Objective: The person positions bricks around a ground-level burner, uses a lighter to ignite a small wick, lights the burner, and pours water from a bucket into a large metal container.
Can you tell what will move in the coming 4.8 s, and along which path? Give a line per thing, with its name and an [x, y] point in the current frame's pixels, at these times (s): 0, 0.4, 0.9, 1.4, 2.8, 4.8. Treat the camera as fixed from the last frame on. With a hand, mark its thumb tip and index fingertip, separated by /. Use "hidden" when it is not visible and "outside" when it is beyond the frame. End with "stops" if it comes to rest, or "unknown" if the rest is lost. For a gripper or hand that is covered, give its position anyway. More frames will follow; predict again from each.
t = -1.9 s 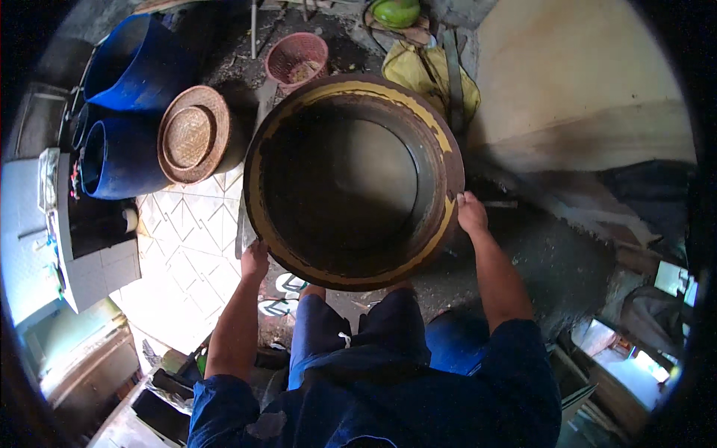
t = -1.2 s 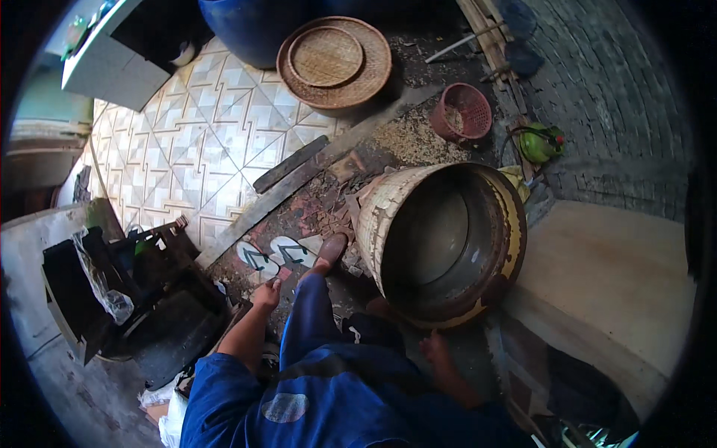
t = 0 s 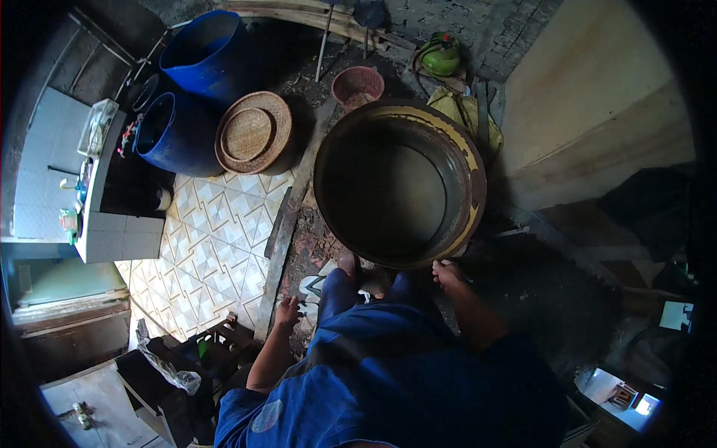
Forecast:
left hand: [295, 297]/[297, 303] [295, 309]/[297, 314] [298, 322]/[296, 322] [299, 317]/[295, 320] [212, 289]/[218, 293] [116, 223]/[117, 227]
right hand: [436, 259]/[436, 264] [443, 250]/[444, 255] [444, 249]/[441, 260] [409, 263]/[410, 275] [209, 181]/[222, 188] [120, 192]/[127, 195]

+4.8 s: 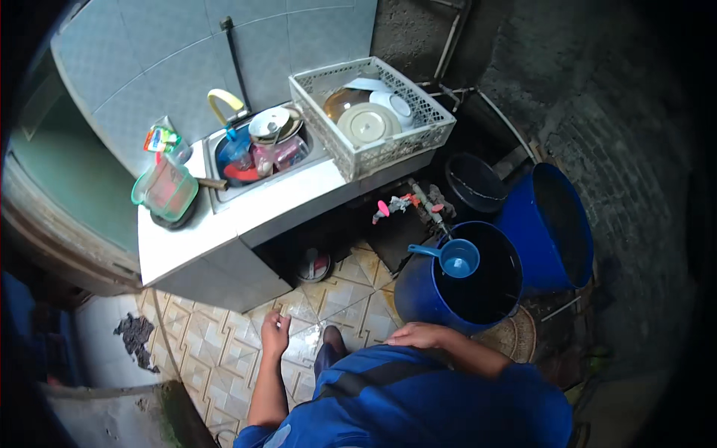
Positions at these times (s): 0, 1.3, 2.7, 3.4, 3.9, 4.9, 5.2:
black bucket with wire handle: [475, 185] [472, 164] [439, 168] [457, 138] [499, 139] [535, 401] [530, 434]
left hand: [290, 318]/[283, 322] [269, 192]/[250, 185] [273, 190]/[252, 185] [271, 190]/[253, 186] [269, 190]/[254, 183] [334, 247]/[331, 234] [454, 359]/[453, 354]
right hand: [391, 339]/[388, 346] [479, 191]/[491, 196] [439, 180]/[441, 179] [473, 130]/[471, 137] [523, 134]/[518, 143] [554, 397]/[541, 404] [533, 420]/[518, 424]

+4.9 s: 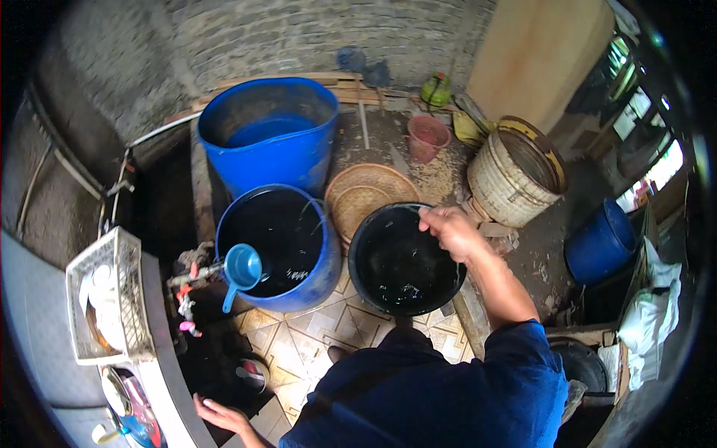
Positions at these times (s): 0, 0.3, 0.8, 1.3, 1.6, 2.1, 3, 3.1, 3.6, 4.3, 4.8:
black bucket with wire handle: [407, 259] [453, 249] [471, 218] [472, 193] [498, 166] [533, 133] [529, 123] [529, 120] [541, 101] [474, 125] [400, 177]
left hand: [205, 401]/[196, 397] [339, 307]/[336, 302] [406, 258]/[405, 256] [425, 218]/[423, 216] [460, 183]/[458, 180] [522, 119]/[517, 117] [536, 115]/[533, 111] [539, 115]/[537, 110] [556, 120]/[557, 116] [466, 96]/[464, 94] [366, 182]/[352, 178]
right hand: [423, 210]/[426, 229] [448, 231]/[447, 245] [479, 197]/[478, 214] [491, 159]/[490, 176] [513, 138]/[512, 154] [551, 114]/[551, 125] [556, 131]/[553, 138] [557, 133]/[553, 140] [559, 153]/[551, 152] [485, 165]/[485, 159] [433, 181]/[428, 171]

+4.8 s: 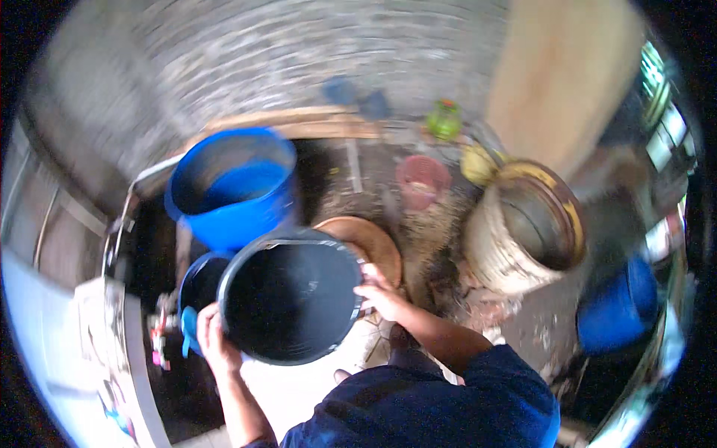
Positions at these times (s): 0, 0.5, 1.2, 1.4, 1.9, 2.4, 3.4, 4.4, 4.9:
black bucket with wire handle: [291, 297] [274, 307] [255, 281] [252, 277] [217, 295] [211, 301] [206, 318] [197, 300] [178, 309]
blue plastic water dipper: [190, 325] [190, 325] [191, 328] [196, 324] [147, 282] [174, 269] [167, 266] stops
left hand: [222, 320]/[221, 307] [216, 396]/[210, 392] [211, 338]/[195, 333] [216, 338]/[212, 335] [160, 296]/[159, 296] [178, 285]/[182, 283] [175, 287]/[165, 273] [191, 363]/[185, 353] [201, 370]/[198, 362]
right hand: [356, 289]/[358, 272] [321, 299]/[322, 285] [294, 277]/[302, 264] [288, 272]/[292, 258] [237, 279]/[238, 269] [229, 293]/[227, 282] [224, 305]/[216, 293] [191, 290]/[203, 294] [175, 284]/[182, 294]

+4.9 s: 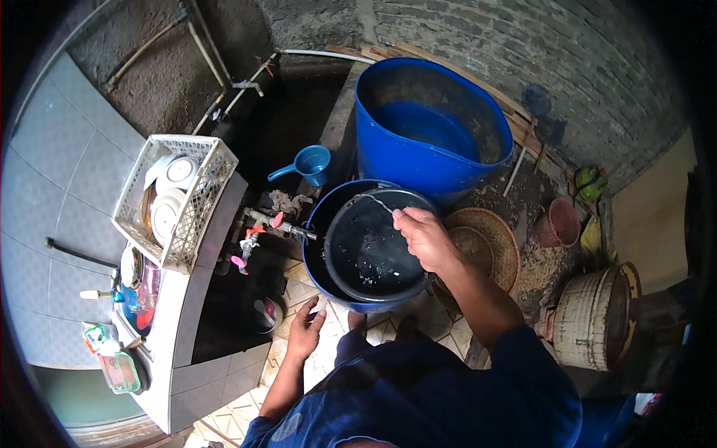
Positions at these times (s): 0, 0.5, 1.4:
black bucket with wire handle: [379, 245] [438, 277] [598, 335]
left hand: [324, 313]/[317, 299] [358, 308]/[354, 306] [558, 327]/[558, 322]
right hand: [396, 214]/[397, 231] [467, 260]/[462, 282] [630, 324]/[618, 329]

